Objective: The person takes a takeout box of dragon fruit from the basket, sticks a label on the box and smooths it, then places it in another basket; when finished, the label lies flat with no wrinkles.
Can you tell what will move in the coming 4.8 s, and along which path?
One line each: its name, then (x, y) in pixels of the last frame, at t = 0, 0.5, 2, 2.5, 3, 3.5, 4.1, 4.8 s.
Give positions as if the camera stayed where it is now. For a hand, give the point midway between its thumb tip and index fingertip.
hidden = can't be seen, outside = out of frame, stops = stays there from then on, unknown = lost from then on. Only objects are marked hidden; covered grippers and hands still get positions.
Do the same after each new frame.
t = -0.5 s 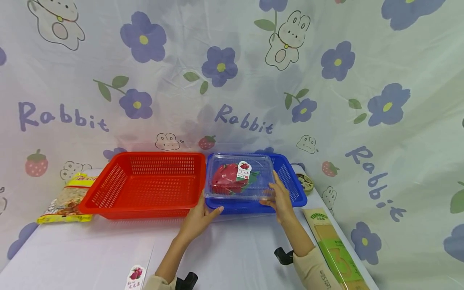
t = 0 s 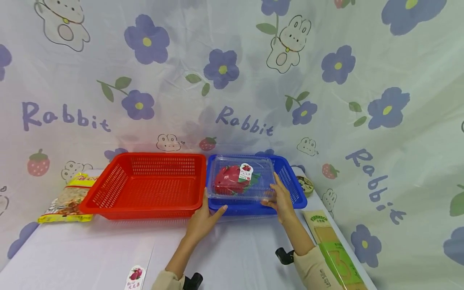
clear plastic takeout box of dragon fruit with label: (241, 180) (241, 181) (243, 183) (243, 183) (243, 184) (245, 185) stops

